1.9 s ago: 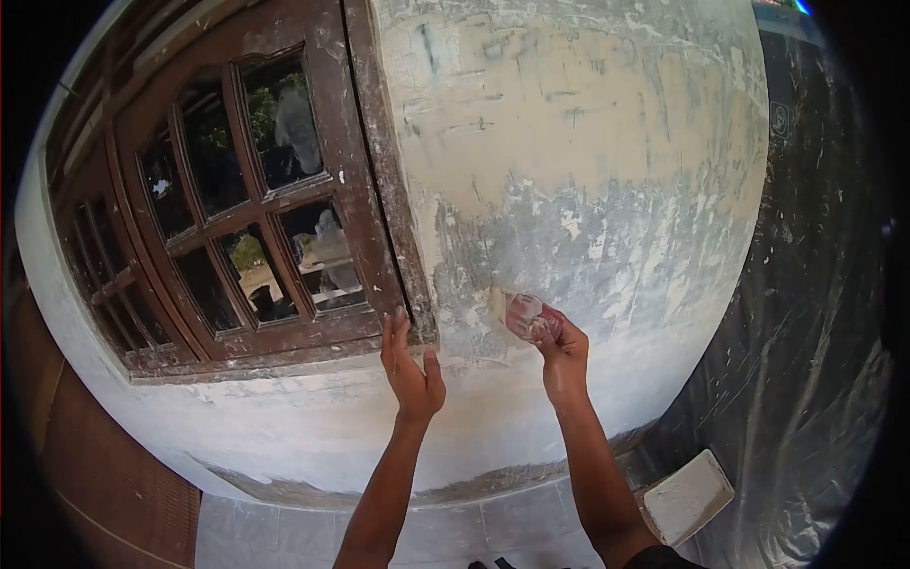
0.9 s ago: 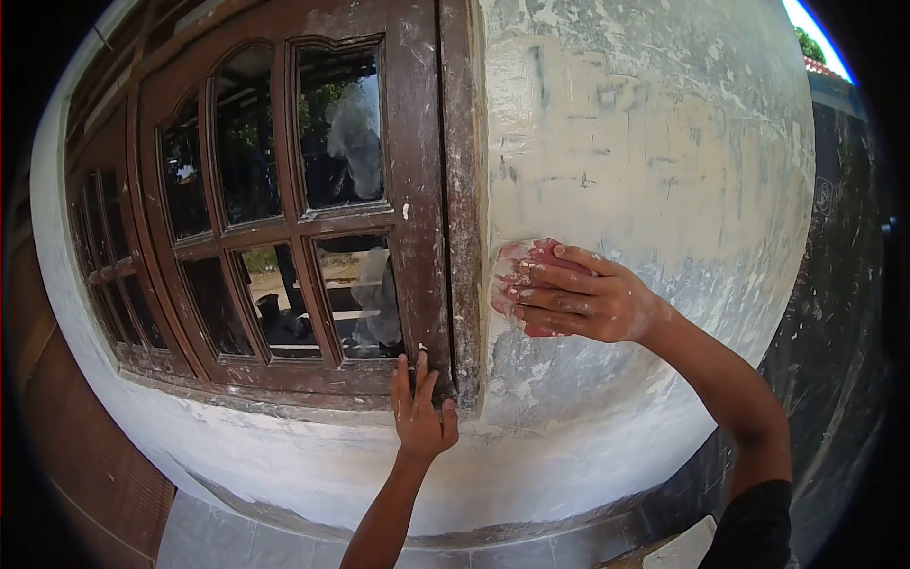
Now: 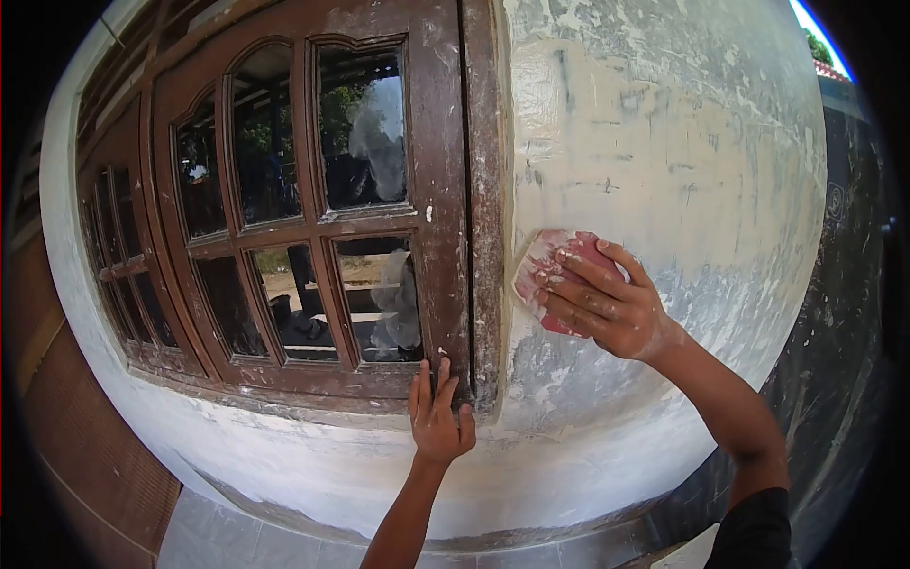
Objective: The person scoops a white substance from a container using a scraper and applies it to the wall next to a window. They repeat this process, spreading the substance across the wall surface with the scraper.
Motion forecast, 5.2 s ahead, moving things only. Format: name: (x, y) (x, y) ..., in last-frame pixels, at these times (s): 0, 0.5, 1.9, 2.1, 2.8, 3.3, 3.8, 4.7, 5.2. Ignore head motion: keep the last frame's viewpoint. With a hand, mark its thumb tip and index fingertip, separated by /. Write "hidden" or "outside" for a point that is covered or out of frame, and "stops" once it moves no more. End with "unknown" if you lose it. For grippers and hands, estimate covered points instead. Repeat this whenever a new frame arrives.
red plastic scraper: (563, 280) (570, 294) (531, 411) (541, 421) (598, 325) (538, 421) (498, 460) (575, 369) outside
left hand: (462, 403)/(451, 376) (463, 406)/(453, 379) (454, 436)/(453, 408) (456, 437)/(458, 409) (455, 437)/(457, 410) (454, 437)/(459, 410) (449, 442)/(449, 409) (453, 441)/(440, 402) (610, 540)/(604, 514)
right hand: (569, 319)/(549, 305) (565, 326)/(544, 305) (522, 430)/(519, 401) (534, 440)/(532, 414) (585, 349)/(595, 309) (528, 441)/(532, 413) (486, 475)/(481, 456) (555, 384)/(566, 356) outside/(624, 560)

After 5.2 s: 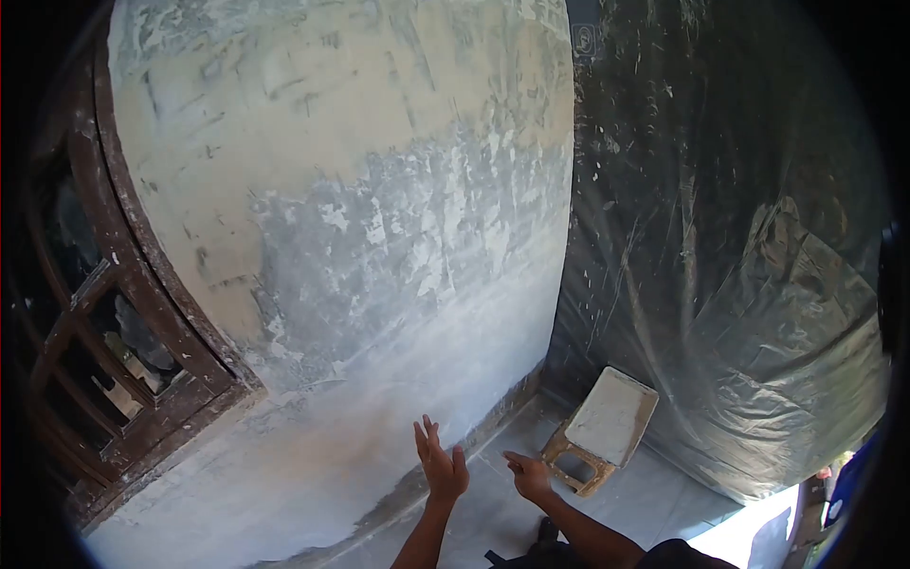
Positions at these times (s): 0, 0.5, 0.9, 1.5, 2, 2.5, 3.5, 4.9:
red plastic scraper: (515, 459) (617, 452) (613, 445) (608, 451) (623, 442) (606, 417) (270, 280) (311, 375)
left hand: (459, 445)/(435, 425) (583, 458)/(569, 442) (587, 459)/(578, 459) (589, 445)/(590, 458) (589, 447)/(586, 459) (562, 434)/(555, 433) (231, 418)/(195, 392) (243, 416)/(217, 393)
right hand: (510, 465)/(506, 453) (622, 457)/(619, 449) (618, 444)/(614, 442) (613, 449)/(608, 447) (629, 438)/(623, 434) (617, 413)/(610, 407) (276, 304)/(252, 271) (314, 383)/(301, 362)

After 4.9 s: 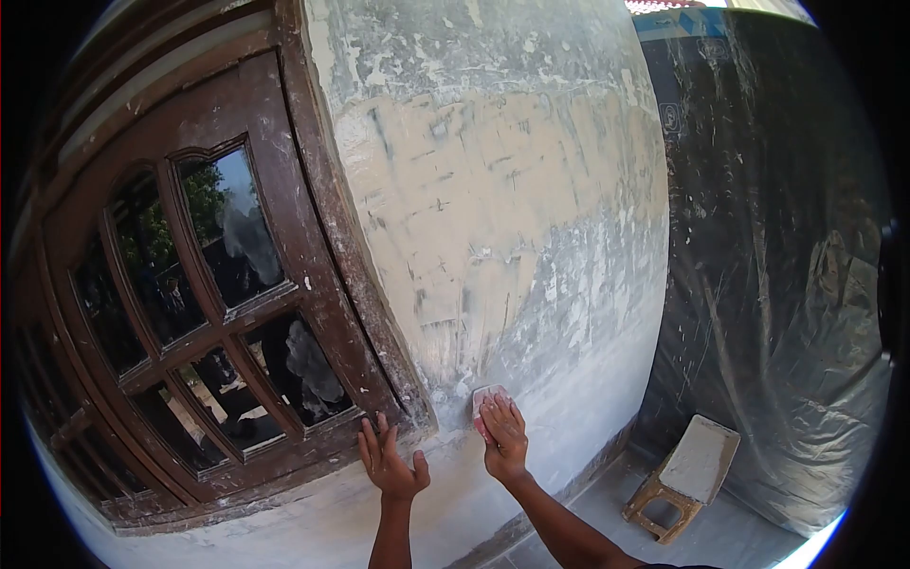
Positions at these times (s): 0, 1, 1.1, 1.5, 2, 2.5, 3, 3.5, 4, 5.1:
red plastic scraper: (491, 411) (528, 304) (510, 364) (515, 290) (552, 291) (504, 434) (524, 369) (507, 281) (531, 364) (515, 418)
left hand: (416, 449)/(390, 427) (419, 448)/(393, 427) (420, 442)/(394, 421) (459, 426)/(429, 401) (444, 425)/(418, 407) (450, 427)/(422, 409) (452, 421)/(420, 404) (455, 426)/(424, 405) (438, 448)/(417, 424) (456, 433)/(432, 411)
right hand: (490, 419)/(484, 399) (518, 313)/(522, 288) (499, 371)/(502, 352) (507, 321)/(510, 287) (548, 313)/(549, 280) (503, 451)/(494, 436) (520, 388)/(513, 365) (501, 302)/(499, 268) (532, 372)/(534, 349) (510, 428)/(506, 414)

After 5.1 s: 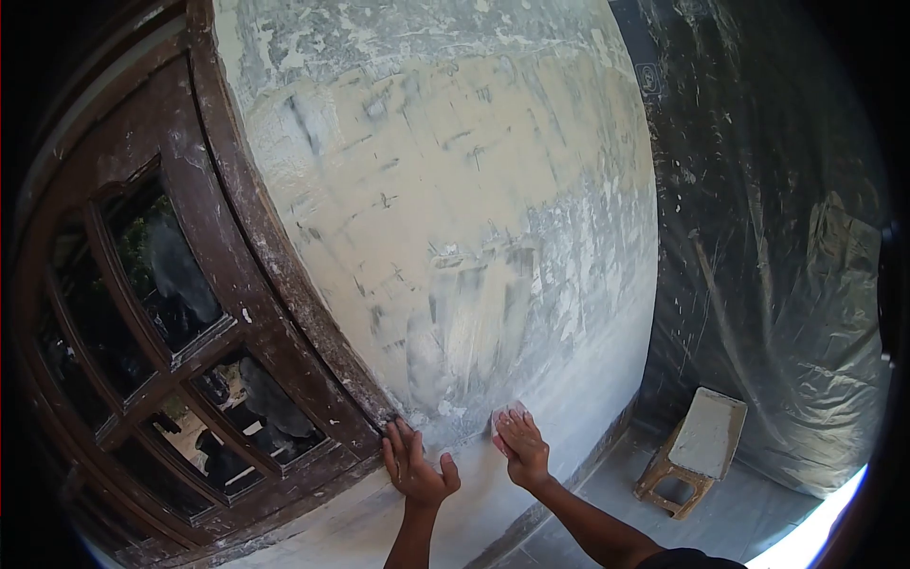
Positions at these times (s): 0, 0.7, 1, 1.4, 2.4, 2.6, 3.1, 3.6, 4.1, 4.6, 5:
red plastic scraper: (509, 427) (529, 375) (573, 447) (688, 450) (711, 464) (709, 464) (720, 465) (721, 407) (624, 301) (550, 280) (537, 308)
left hand: (444, 455)/(414, 435) (451, 456)/(419, 434) (481, 457)/(438, 442) (670, 438)/(651, 422) (693, 464)/(695, 474) (693, 463)/(696, 471) (690, 468)/(690, 479) (682, 429)/(666, 431) (590, 404)/(570, 373) (501, 446)/(498, 420) (500, 445)/(499, 420)
right hand: (505, 438)/(498, 424) (527, 394)/(517, 371) (578, 455)/(569, 437) (694, 452)/(687, 441) (717, 460)/(711, 459) (713, 461)/(708, 461) (721, 460)/(715, 459) (728, 403)/(719, 400) (630, 303)/(619, 290) (564, 302)/(546, 277) (541, 332)/(528, 302)

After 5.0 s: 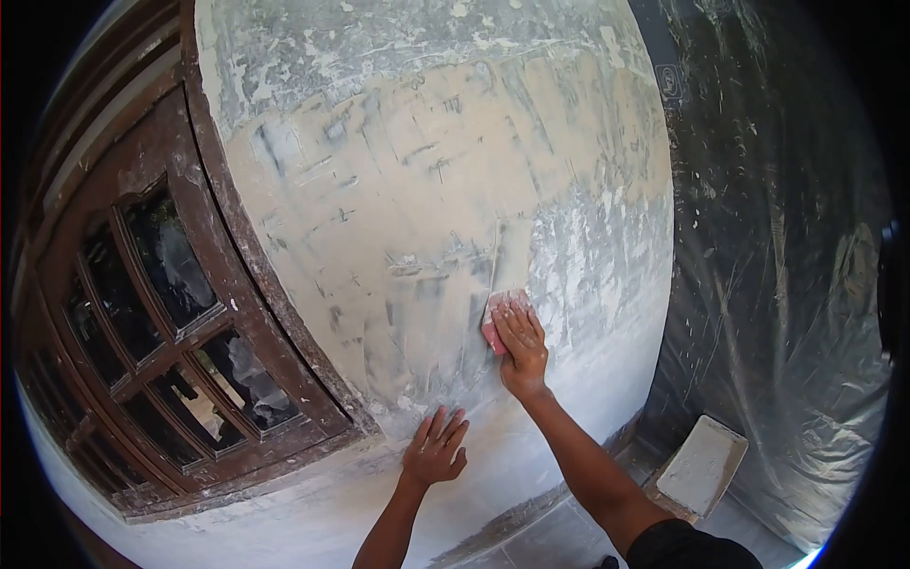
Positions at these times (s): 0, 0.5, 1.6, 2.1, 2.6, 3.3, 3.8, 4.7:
red plastic scraper: (506, 320) (516, 326) (561, 241) (555, 264) (570, 265) (573, 262) (580, 319) (570, 224)
left hand: (460, 446)/(462, 422) (461, 446)/(461, 422) (468, 434)/(468, 409) (467, 431)/(465, 406) (467, 430)/(463, 408) (467, 428)/(461, 406) (469, 429)/(464, 405) (480, 436)/(467, 402)
right hand: (510, 344)/(496, 313) (517, 348)/(509, 318) (576, 266)/(568, 230) (562, 293)/(555, 253) (579, 288)/(571, 253) (580, 285)/(569, 251) (587, 328)/(579, 306) (578, 246)/(570, 212)

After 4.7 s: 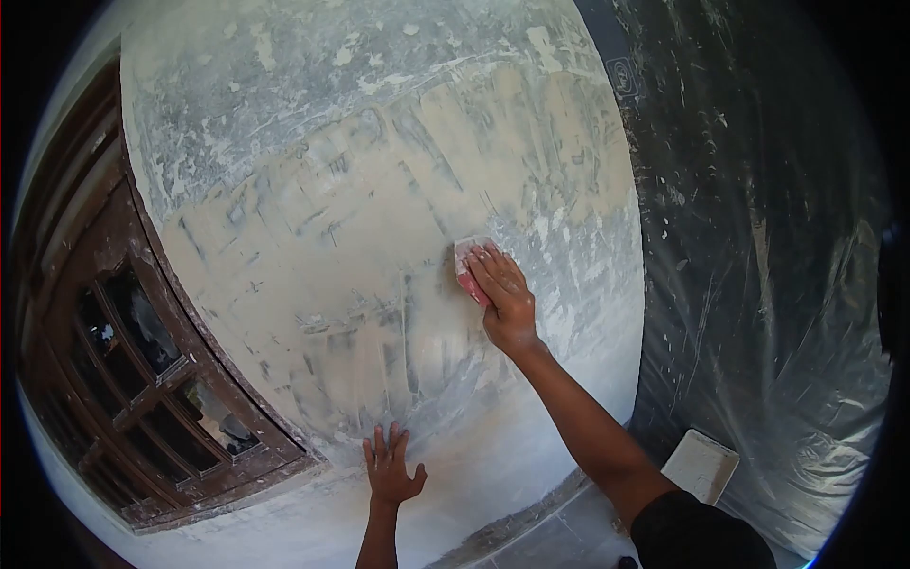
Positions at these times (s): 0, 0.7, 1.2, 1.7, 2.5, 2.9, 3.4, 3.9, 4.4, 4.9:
red plastic scraper: (476, 269) (678, 504) (691, 511) (673, 515) (683, 523) (682, 522) (696, 522) (713, 468) (620, 330) (489, 309)
left hand: (419, 466)/(404, 436) (633, 525)/(611, 513) (665, 521)/(660, 530) (655, 517)/(660, 529) (656, 517)/(660, 528) (657, 517)/(661, 527) (655, 524)/(649, 537) (635, 494)/(619, 491) (518, 441)/(497, 411) (457, 440)/(463, 415)
right hand: (490, 289)/(472, 258) (681, 508)/(677, 495) (695, 510)/(692, 506) (678, 514)/(674, 510) (691, 521)/(684, 519) (689, 520)/(684, 517) (700, 518)/(694, 515) (720, 466)/(714, 459) (626, 336)/(621, 317) (496, 329)/(484, 302)

